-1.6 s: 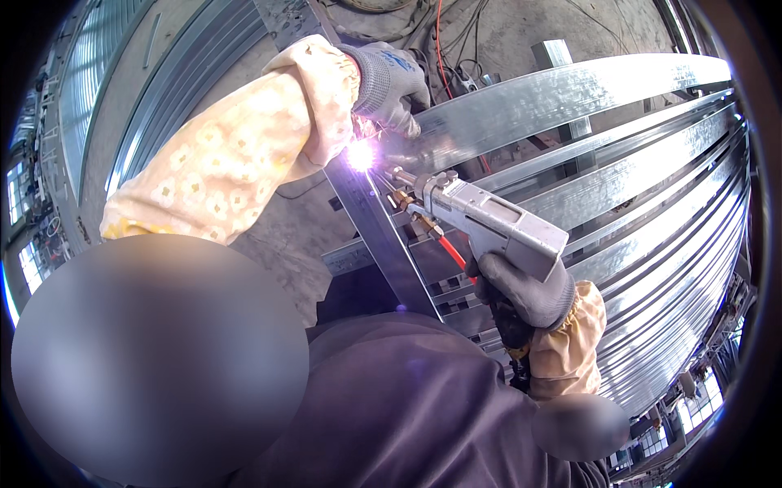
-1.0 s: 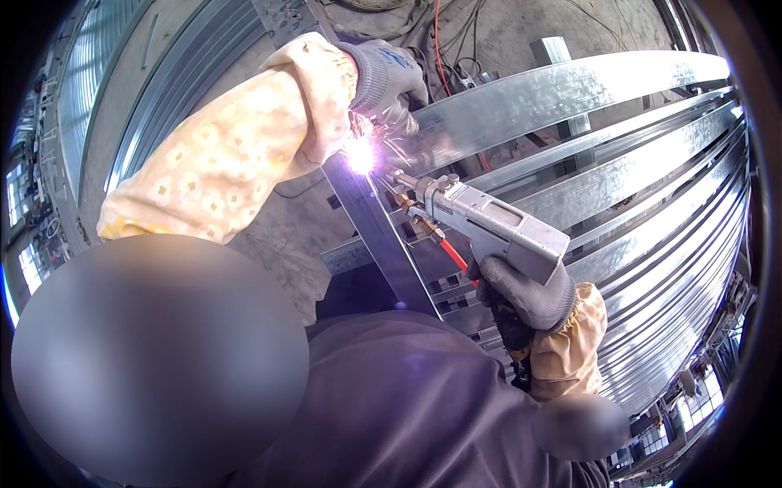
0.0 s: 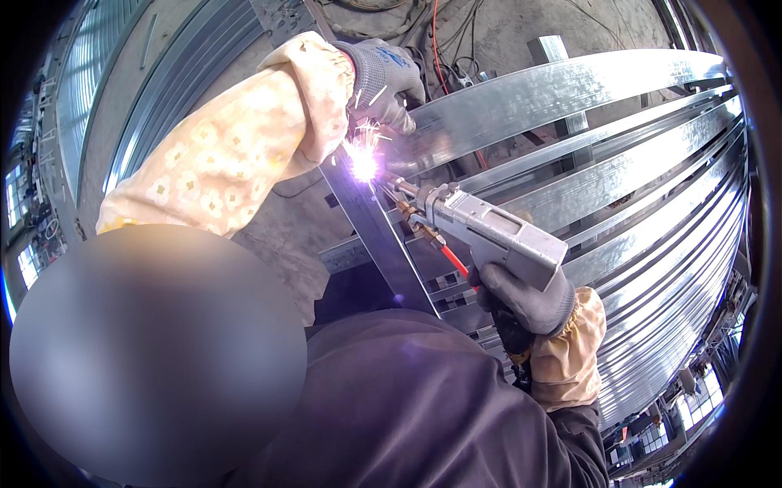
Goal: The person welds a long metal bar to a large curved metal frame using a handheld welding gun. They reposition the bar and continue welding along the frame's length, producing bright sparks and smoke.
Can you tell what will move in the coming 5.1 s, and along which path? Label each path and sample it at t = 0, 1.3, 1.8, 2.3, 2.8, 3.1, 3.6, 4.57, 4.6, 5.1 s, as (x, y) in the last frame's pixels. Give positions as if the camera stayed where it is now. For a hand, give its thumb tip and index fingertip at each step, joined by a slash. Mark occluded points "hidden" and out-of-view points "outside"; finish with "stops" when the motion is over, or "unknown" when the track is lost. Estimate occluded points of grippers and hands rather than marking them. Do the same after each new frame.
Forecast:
silver handheld welding gun: (499, 234) (501, 250) (502, 255) (503, 260) (504, 263) (523, 255) (503, 220) (494, 207) (494, 207) (498, 214)
left hand: (406, 127)/(410, 101) (406, 128)/(408, 102) (405, 127)/(415, 101) (405, 127)/(409, 101) (407, 128)/(416, 99) (407, 100)/(400, 71) (433, 247)/(444, 240) (442, 237)/(449, 230) (442, 237)/(449, 230) (446, 244)/(454, 237)
right hand: (482, 272)/(478, 235) (485, 285)/(481, 247) (487, 290)/(485, 247) (487, 299)/(483, 253) (491, 300)/(485, 259) (506, 295)/(503, 247) (485, 262)/(484, 227) (466, 252)/(466, 213) (466, 253)/(466, 214) (476, 252)/(472, 223)

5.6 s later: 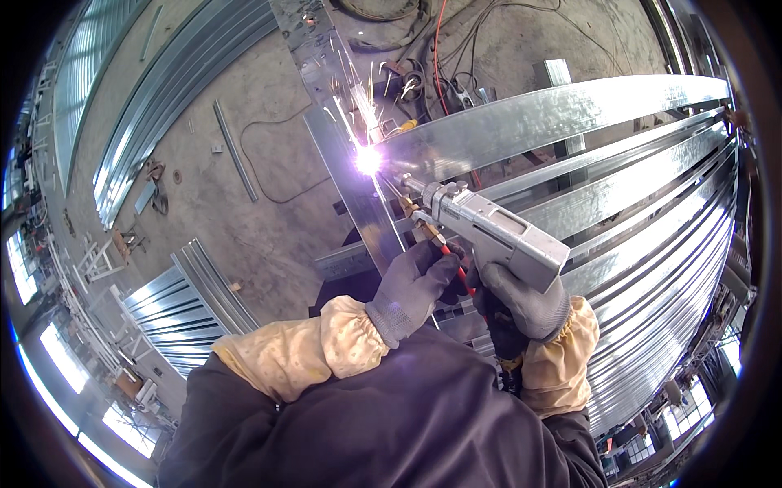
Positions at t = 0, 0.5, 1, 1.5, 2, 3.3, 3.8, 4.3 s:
silver handheld welding gun: (503, 232) (505, 239) (507, 246) (509, 251) (510, 255) (511, 266) stops
left hand: (454, 259)/(458, 254) (456, 265)/(461, 264) (460, 270)/(463, 271) (463, 277)/(461, 274) (464, 280)/(465, 279) (470, 286)/(468, 293) stops
right hand: (483, 271)/(478, 245) (488, 276)/(482, 259) (494, 284)/(486, 262) (493, 291)/(486, 275) (487, 296)/(484, 273) (491, 301)/(487, 283) stops

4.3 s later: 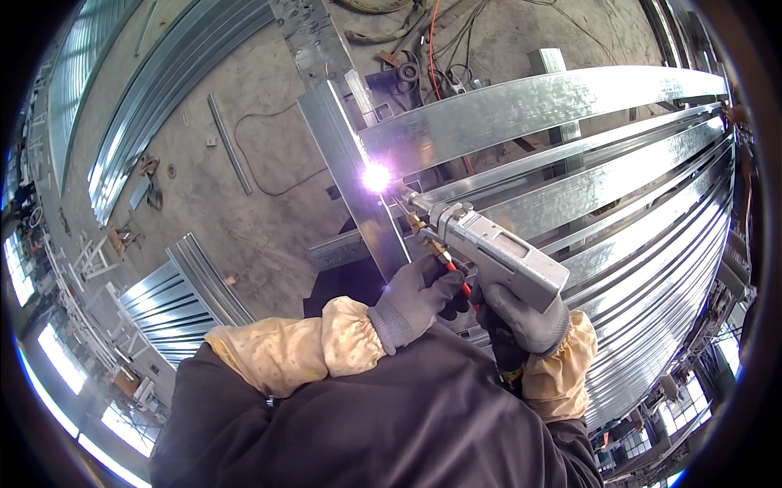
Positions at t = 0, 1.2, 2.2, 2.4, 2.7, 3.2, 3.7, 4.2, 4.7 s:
right hand: (486, 290)/(482, 265) (486, 298)/(483, 266) (487, 292)/(483, 269) (488, 293)/(484, 269) (490, 299)/(487, 269) (487, 297)/(483, 270) (488, 296)/(483, 275) (486, 305)/(479, 271) (485, 308)/(481, 272)

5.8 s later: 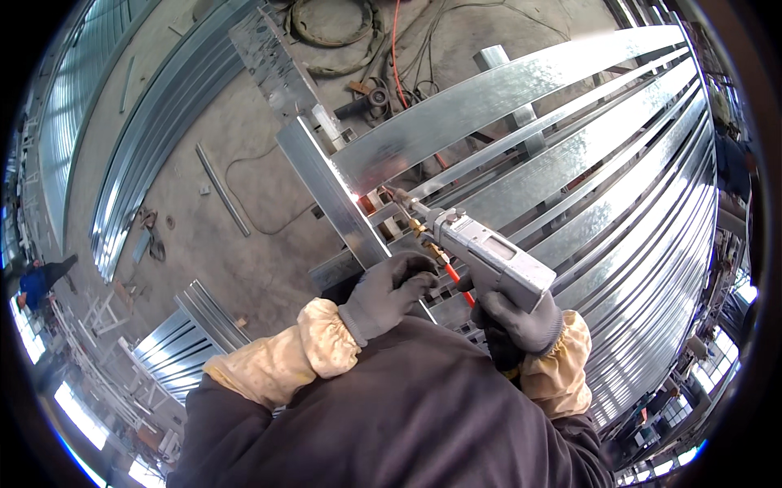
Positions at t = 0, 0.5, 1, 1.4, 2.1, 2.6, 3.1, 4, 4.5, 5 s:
silver handheld welding gun: (494, 256) (515, 280) (540, 313) (581, 363) (599, 411) (589, 429) (591, 434) (622, 321) (623, 226) (537, 232)
left hand: (426, 276)/(433, 265) (281, 166)/(282, 152) (285, 89)/(279, 86) (297, 80)/(295, 73) (383, 74)/(378, 66) (398, 72)/(392, 63) (297, 71)/(294, 66) (308, 98)/(302, 92) (309, 97)/(301, 88) (296, 94)/(284, 88)
right hand: (485, 297)/(476, 265) (490, 317)/(525, 238) (504, 343)/(552, 264) (544, 397)/(609, 329) (575, 419)/(626, 400) (562, 440)/(614, 419) (565, 435)/(620, 424) (690, 366)/(700, 333) (621, 277)/(615, 223) (523, 281)/(507, 241)

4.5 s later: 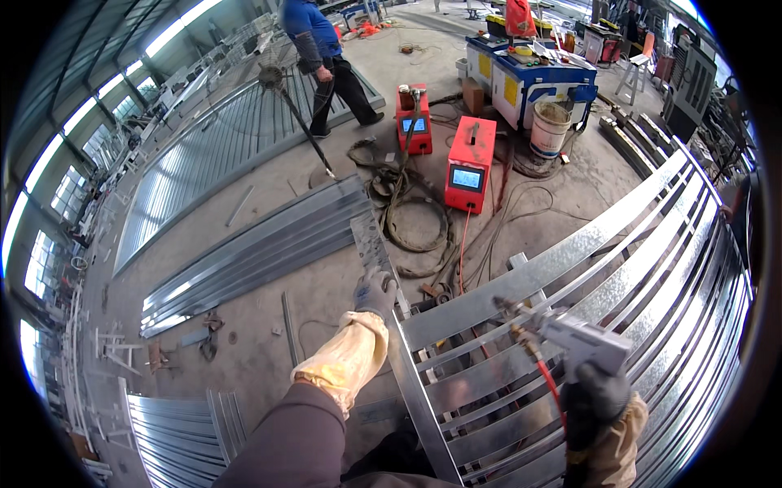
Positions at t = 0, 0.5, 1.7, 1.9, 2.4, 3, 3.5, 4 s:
silver handheld welding gun: (584, 340) (525, 359) (502, 365) (500, 366) (502, 365) (505, 369) (523, 370) (503, 366)
left hand: (402, 280)/(398, 273) (394, 277)/(386, 270) (368, 270)/(362, 258) (368, 270)/(361, 258) (369, 268)/(365, 258) (369, 270)/(362, 261) (389, 274)/(382, 266) (394, 272)/(384, 265)
right hand: (584, 372)/(583, 344) (512, 388)/(506, 368) (495, 388)/(494, 370) (493, 389)/(491, 372) (494, 388)/(490, 381) (498, 391)/(494, 377) (514, 399)/(511, 375) (498, 388)/(493, 373)

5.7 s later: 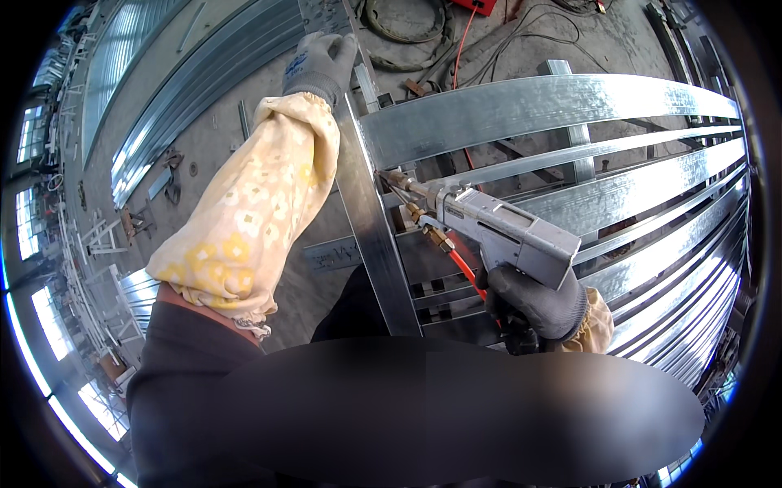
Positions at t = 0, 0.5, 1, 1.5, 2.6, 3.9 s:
silver handheld welding gun: (512, 232) (510, 233) (509, 234) (511, 234) (540, 263) (518, 249)
right hand: (494, 273)/(488, 256) (495, 274)/(487, 251) (495, 284)/(487, 245) (495, 285)/(488, 239) (525, 307)/(515, 274) (507, 293)/(499, 263)

